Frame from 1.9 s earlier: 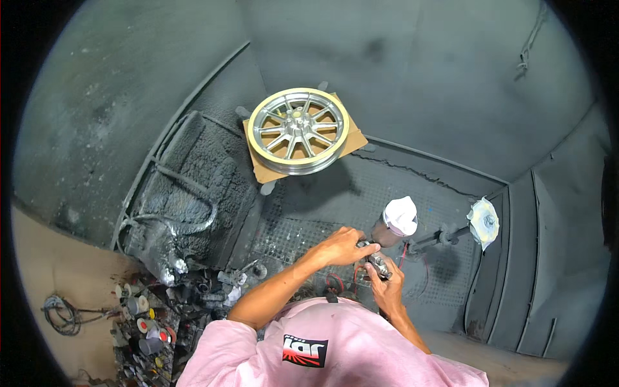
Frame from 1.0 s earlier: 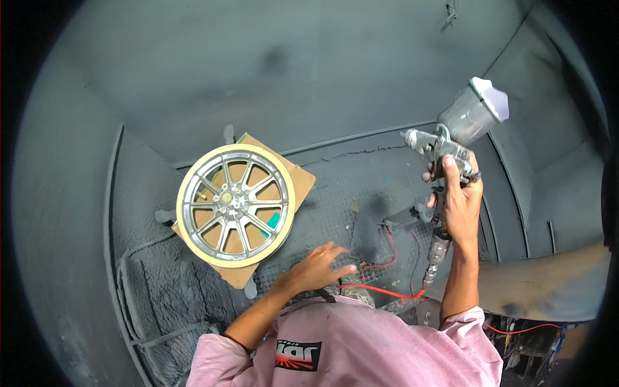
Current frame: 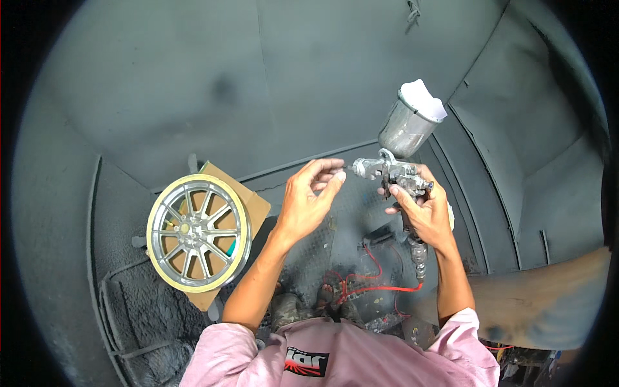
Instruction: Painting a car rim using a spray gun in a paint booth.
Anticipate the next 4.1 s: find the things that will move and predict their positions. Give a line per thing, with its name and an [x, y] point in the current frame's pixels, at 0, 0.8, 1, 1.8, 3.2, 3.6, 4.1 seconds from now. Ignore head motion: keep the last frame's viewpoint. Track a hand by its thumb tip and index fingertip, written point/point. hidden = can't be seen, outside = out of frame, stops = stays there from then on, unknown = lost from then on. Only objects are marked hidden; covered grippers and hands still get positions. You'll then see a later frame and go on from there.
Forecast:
metal spray gun with paint cup: [397, 171] [383, 191] [402, 180] [437, 155] [451, 211] [453, 209] [418, 203]
white paper paint strainer: [423, 100] [403, 132] [435, 122] [472, 129] [506, 140] [498, 132] [457, 137]
left hand: [342, 178]/[342, 168] [351, 192]/[349, 181] [372, 210]/[374, 191] [455, 206]/[454, 195] [415, 228]/[427, 214] [422, 228]/[431, 213] [375, 200]/[377, 193]
right hand: [394, 187]/[394, 169] [377, 205]/[380, 185] [396, 195]/[401, 175] [435, 207]/[438, 191] [462, 228]/[450, 205] [467, 223]/[448, 200] [417, 224]/[418, 193]

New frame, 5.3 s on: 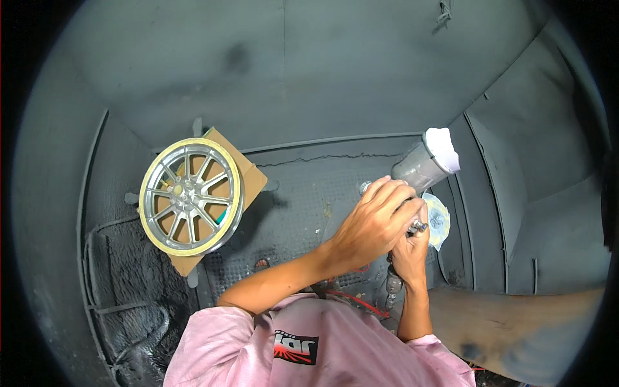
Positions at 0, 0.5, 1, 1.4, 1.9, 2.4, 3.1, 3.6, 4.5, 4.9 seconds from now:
metal spray gun with paint cup: [414, 177] [420, 196] [399, 226] [375, 244] [360, 249] [359, 244] [363, 240] [379, 232] [374, 228] [374, 229]
white paper paint strainer: [442, 150] [452, 169] [433, 190] [406, 211] [407, 199] [413, 204] [421, 197] [426, 190] [407, 176] [409, 177]
left hand: [410, 218]/[418, 200] [410, 237]/[418, 223] [387, 245]/[400, 236] [372, 243]/[382, 229] [371, 229]/[392, 219] [369, 221]/[388, 213] [371, 208]/[389, 199] [327, 177]/[322, 151] [373, 217]/[351, 212] [377, 218]/[350, 213]
right hand: [394, 217]/[400, 198] [397, 227]/[405, 215] [381, 242]/[394, 219] [362, 253]/[376, 232] [347, 257]/[355, 236] [348, 257]/[359, 233] [351, 253]/[361, 228] [367, 247]/[381, 225] [365, 239]/[369, 222] [364, 237]/[371, 222]

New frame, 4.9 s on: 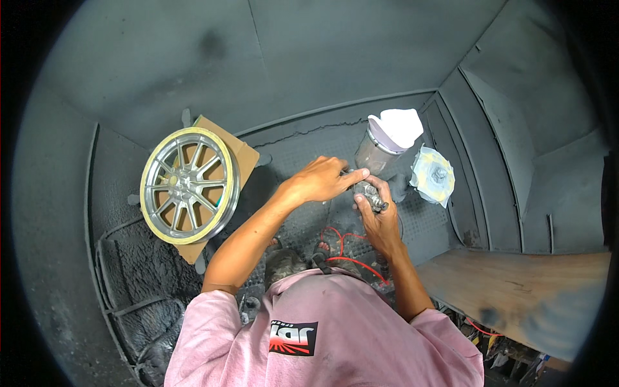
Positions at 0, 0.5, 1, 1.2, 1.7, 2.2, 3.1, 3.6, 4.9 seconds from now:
metal spray gun with paint cup: [368, 188] [376, 175] [389, 172] [406, 161] [417, 158] [379, 187] [369, 198] [371, 196] [363, 188]
white paper paint strainer: [398, 129] [424, 124] [452, 125] [473, 115] [477, 90] [415, 125] [398, 145] [406, 142] [417, 157]
left hand: [367, 175]/[342, 174] [361, 204]/[330, 188] [370, 238]/[377, 230] [388, 235]/[388, 229] [403, 237]/[403, 231] [368, 164]/[357, 175] [366, 190]/[349, 192] [370, 187]/[349, 182] [390, 220]/[372, 195]
right hand: [358, 197]/[364, 181] [369, 187]/[378, 170] [384, 187]/[392, 168] [404, 177]/[410, 157] [415, 173]/[418, 152] [376, 203]/[380, 180] [358, 209]/[365, 192] [361, 206]/[367, 191] [355, 204]/[368, 184]

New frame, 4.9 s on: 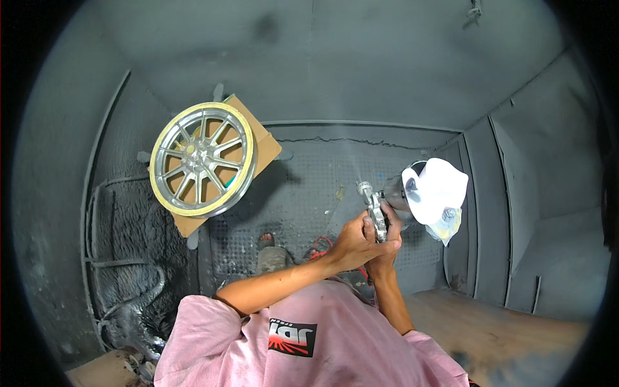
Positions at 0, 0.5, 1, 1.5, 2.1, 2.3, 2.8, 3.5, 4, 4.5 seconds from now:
metal spray gun with paint cup: [377, 208] [332, 216] [259, 246] [236, 319] [229, 349] [227, 352] [223, 353] [226, 340] [237, 340] [239, 347]
white paper paint strainer: [435, 192] [366, 185] [279, 231] [191, 310] [201, 361] [201, 360] [197, 326] [198, 311] [209, 316] [209, 323]
left hand: [396, 245]/[383, 217] [352, 243]/[339, 221] [287, 267]/[265, 245] [253, 327]/[238, 313] [245, 355]/[235, 348] [244, 358]/[235, 349] [236, 360]/[230, 347] [236, 351]/[222, 345] [251, 354]/[235, 340] [242, 362]/[236, 339]
right hand: [366, 221]/[382, 205] [331, 238]/[341, 213] [300, 239]/[289, 234] [218, 319]/[211, 318] [214, 362]/[200, 361] [221, 362]/[199, 360] [244, 359]/[237, 356] [242, 345]/[230, 336] [255, 347]/[242, 341] [254, 353]/[245, 347]

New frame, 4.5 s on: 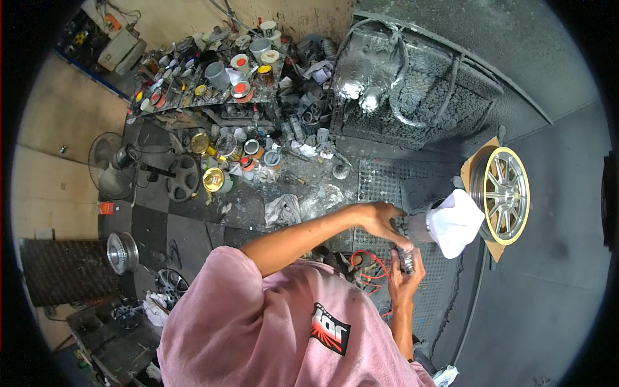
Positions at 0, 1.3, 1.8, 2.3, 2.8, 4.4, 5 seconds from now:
metal spray gun with paint cup: [407, 237] [526, 253] [499, 226] [481, 227] [467, 254] [484, 290] [429, 231]
white paper paint strainer: [455, 222] [591, 190] [561, 217] [545, 223] [509, 250] [507, 299] [455, 215]
left hand: [409, 248]/[397, 225] [503, 273]/[514, 263] [459, 244]/[466, 238] [438, 252]/[447, 251] [425, 280]/[431, 278] [439, 280]/[436, 274] [437, 243]/[422, 225]
right hand: [397, 252]/[404, 243] [536, 275]/[525, 245] [488, 236]/[499, 226] [469, 231]/[481, 225] [461, 255]/[469, 251] [480, 290]/[483, 290] [429, 248]/[438, 236]

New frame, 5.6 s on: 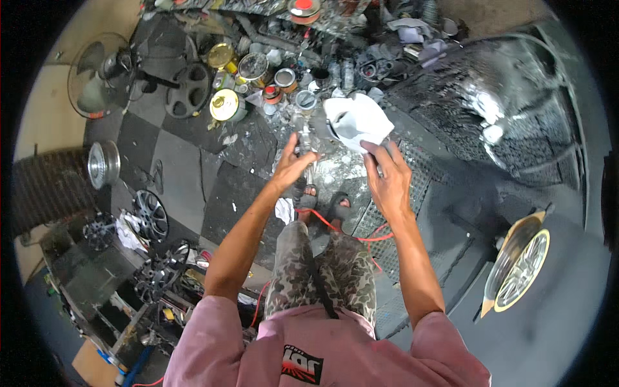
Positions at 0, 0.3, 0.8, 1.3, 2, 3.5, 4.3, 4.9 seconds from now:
metal spray gun with paint cup: [309, 138] [282, 129] [285, 111] [293, 105] [263, 147] [281, 152] [313, 155] [308, 156]
white paper paint strainer: [359, 121] [320, 95] [329, 93] [319, 82] hidden [306, 100] stops
green and white thinner can with gold top: [227, 105] [227, 105] [227, 105] [227, 105] [227, 105] [313, 137] [352, 170] [353, 167]
left hand: [316, 155]/[301, 134] [289, 141]/[283, 131] [294, 119]/[275, 116] [299, 115]/[286, 107] [268, 154]/[265, 145] [283, 161]/[278, 155] [314, 165]/[305, 153] [309, 165]/[299, 155]
right hand: [368, 158]/[367, 144] [331, 121]/[331, 115] [335, 105]/[337, 102] [324, 93]/[325, 91] [276, 103]/[277, 90] [325, 147]/[304, 128] [350, 175]/[341, 160] [353, 174]/[343, 158]

